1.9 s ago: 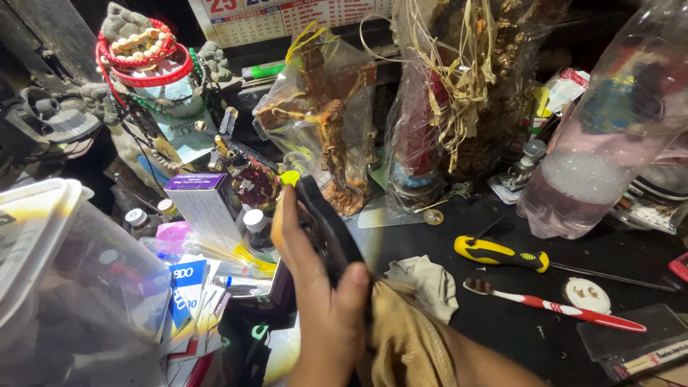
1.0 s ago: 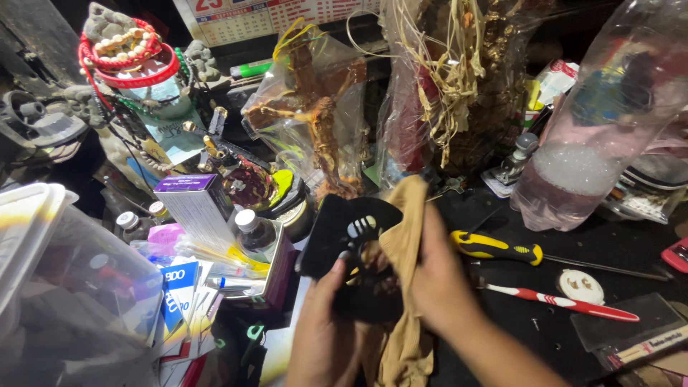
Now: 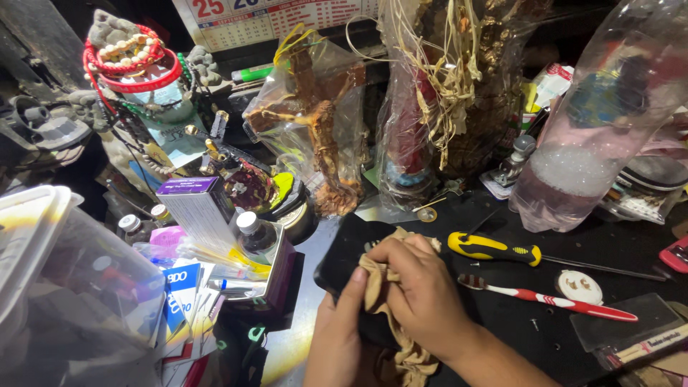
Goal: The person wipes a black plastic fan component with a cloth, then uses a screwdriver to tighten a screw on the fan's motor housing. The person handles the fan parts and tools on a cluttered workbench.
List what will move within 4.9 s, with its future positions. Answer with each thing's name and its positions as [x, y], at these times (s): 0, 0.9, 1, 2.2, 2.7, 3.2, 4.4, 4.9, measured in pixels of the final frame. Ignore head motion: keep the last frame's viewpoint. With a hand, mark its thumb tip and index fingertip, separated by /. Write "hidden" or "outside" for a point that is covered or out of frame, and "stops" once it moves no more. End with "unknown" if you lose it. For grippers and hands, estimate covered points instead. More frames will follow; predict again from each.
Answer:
black plastic vented fan cover: [349, 258] [349, 274] [349, 275] [341, 260] [351, 294] [345, 286] [309, 236] [295, 248]
tan cloth: [392, 296] [408, 309] [409, 311] [408, 272] [411, 303] [427, 286] [353, 272] [364, 331]
left hand: [355, 275]/[373, 257] [363, 294]/[359, 265] [366, 297]/[363, 269] [359, 282]/[360, 258] [369, 321]/[372, 291] [324, 293]/[332, 271] [344, 270]/[330, 228] [318, 282]/[307, 242]
right hand: [387, 277]/[373, 261] [394, 260]/[388, 235] [399, 254]/[389, 234] [398, 270]/[404, 210] [392, 268]/[381, 234] [421, 244]/[404, 234] [352, 317]/[340, 239] [378, 301]/[337, 273]

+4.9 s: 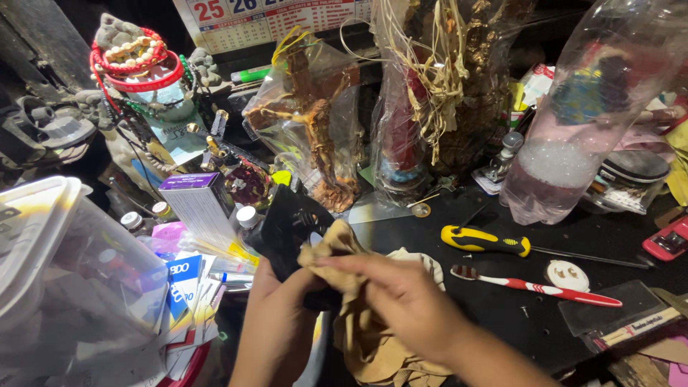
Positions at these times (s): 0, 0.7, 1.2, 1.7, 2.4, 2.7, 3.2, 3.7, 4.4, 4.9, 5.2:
black plastic vented fan cover: [296, 236] [333, 261] [380, 281] [361, 276] [368, 355] [345, 341] [350, 281] [354, 221] [362, 258] [451, 257] [462, 263]
tan cloth: [360, 312] [444, 297] [469, 312] [469, 312] [469, 312] [445, 308] [382, 352] [383, 297] [440, 297] [427, 348] [465, 341]
left hand: [317, 268]/[307, 232] [311, 255]/[311, 243] [343, 268]/[348, 255] [313, 294]/[315, 275] [317, 351]/[340, 328] [289, 336]/[346, 316] [294, 281]/[342, 265] [311, 247]/[369, 219] [321, 271]/[344, 235] [446, 267]/[456, 257] [458, 284]/[466, 275]
right hand: [374, 286]/[335, 260] [492, 212]/[479, 192] [399, 261]/[386, 225] [412, 266]/[400, 238] [419, 299]/[398, 269] [435, 295]/[436, 269] [340, 353]/[321, 307] [366, 341]/[341, 290] [481, 243]/[454, 229] [534, 239]/[452, 244] [544, 198]/[463, 221]

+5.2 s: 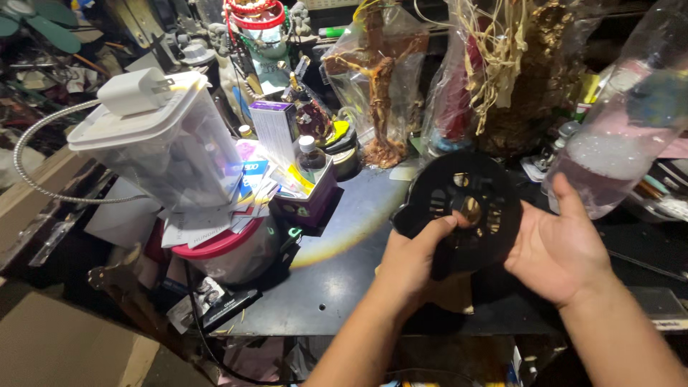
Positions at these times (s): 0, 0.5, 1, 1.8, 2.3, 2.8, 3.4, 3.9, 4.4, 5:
black plastic vented fan cover: [462, 213] [424, 217] [424, 211] [395, 145] [400, 179] [391, 182] [385, 218] [356, 238] [366, 238] [370, 233]
tan cloth: [451, 288] [430, 277] [430, 284] [416, 198] [451, 220] [442, 211] [439, 265] [447, 238] [630, 196] [633, 257]
left hand: [449, 223]/[460, 220] [424, 240]/[418, 227] [408, 193]/[406, 190] [361, 171]/[410, 156] [366, 185]/[391, 169] [370, 194]/[386, 171] [359, 215]/[370, 206] [324, 234]/[338, 227] [344, 241]/[337, 286] [448, 225]/[446, 205]
right hand: [559, 170]/[478, 183] [429, 172]/[399, 187] [492, 150]/[442, 162] [408, 216]/[395, 169] [472, 178]/[465, 143] [437, 202]/[430, 168] [444, 227]/[442, 191] [467, 241]/[452, 202] [611, 218]/[616, 189] [627, 245]/[640, 222]

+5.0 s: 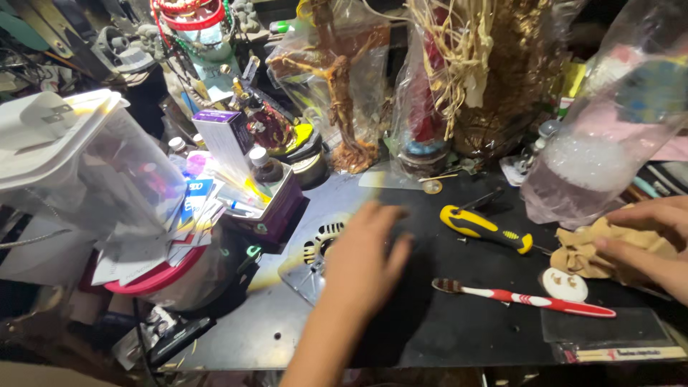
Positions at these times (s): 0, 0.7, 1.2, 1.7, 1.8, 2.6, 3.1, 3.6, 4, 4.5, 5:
tan cloth: [607, 253] [628, 238] stops
left hand: [405, 242]/[402, 219] [460, 246]/[459, 232] [453, 239]/[454, 234] [447, 231]/[443, 206] [441, 225]/[440, 191] [434, 186]/[432, 181] [440, 194]/[438, 189] [428, 201]/[424, 190] [314, 250]/[310, 250] outside outside
right hand: [601, 241]/[613, 215] [507, 317]/[500, 295] [498, 292]/[498, 280] [495, 220]/[488, 204] [496, 220]/[489, 204] [455, 194]/[453, 192] [452, 198]/[452, 190] [434, 204]/[435, 193] [316, 250]/[315, 240] outside outside

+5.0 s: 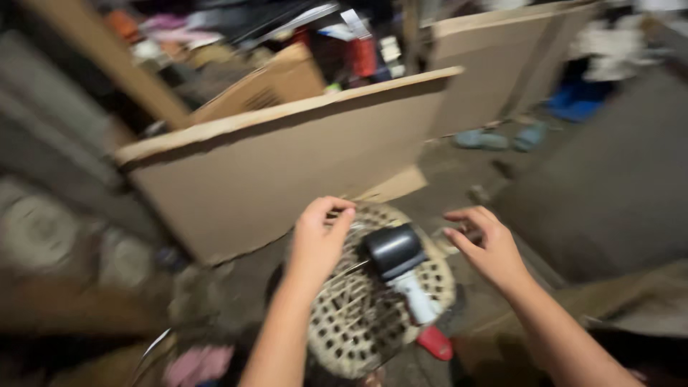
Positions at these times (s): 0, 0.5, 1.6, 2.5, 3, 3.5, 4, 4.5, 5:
fan motor with black housing and white neck: [398, 260] [398, 260] [399, 243] [497, 351] outside outside outside outside outside
left hand: [352, 211]/[353, 208] [338, 228]/[340, 223] [361, 207]/[355, 186] [505, 261]/[580, 272] outside outside outside outside outside
right hand: [452, 235]/[450, 221] [430, 283]/[444, 261] [418, 301]/[414, 288] outside outside outside outside outside outside

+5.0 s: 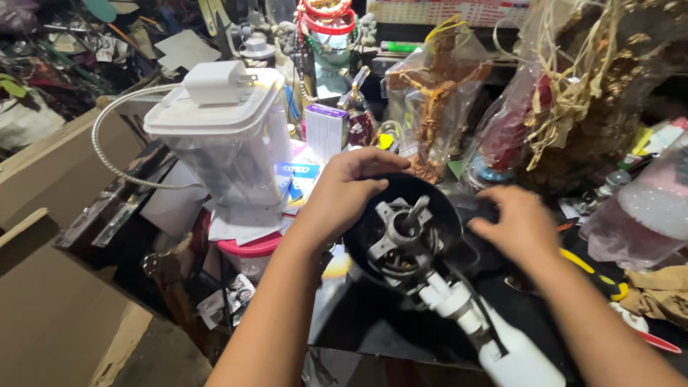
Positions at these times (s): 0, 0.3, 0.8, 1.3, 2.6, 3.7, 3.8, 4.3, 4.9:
black plastic vented fan cover: [478, 213] [517, 203] [499, 161] [471, 162] [424, 177] [420, 197] [419, 196] [418, 198] [421, 190]
fan motor with black housing and white neck: [414, 245] [419, 237] [411, 234] [404, 226] [442, 278] [436, 261] [436, 261] [430, 263] [432, 257]
left hand: [384, 186]/[402, 164] [394, 180]/[416, 160] [394, 175]/[419, 156] [394, 148]/[407, 141] [421, 226]/[350, 143] [396, 231]/[352, 176] [386, 219]/[353, 175] [364, 195]/[364, 172] [403, 201]/[366, 153]
right hand: [472, 224]/[482, 196] [521, 192]/[529, 152] [519, 152]/[526, 107] [493, 151]/[497, 110] [416, 137]/[399, 132] [445, 163]/[426, 144] [445, 164]/[426, 145] [454, 171]/[432, 161] [469, 192]/[456, 156]

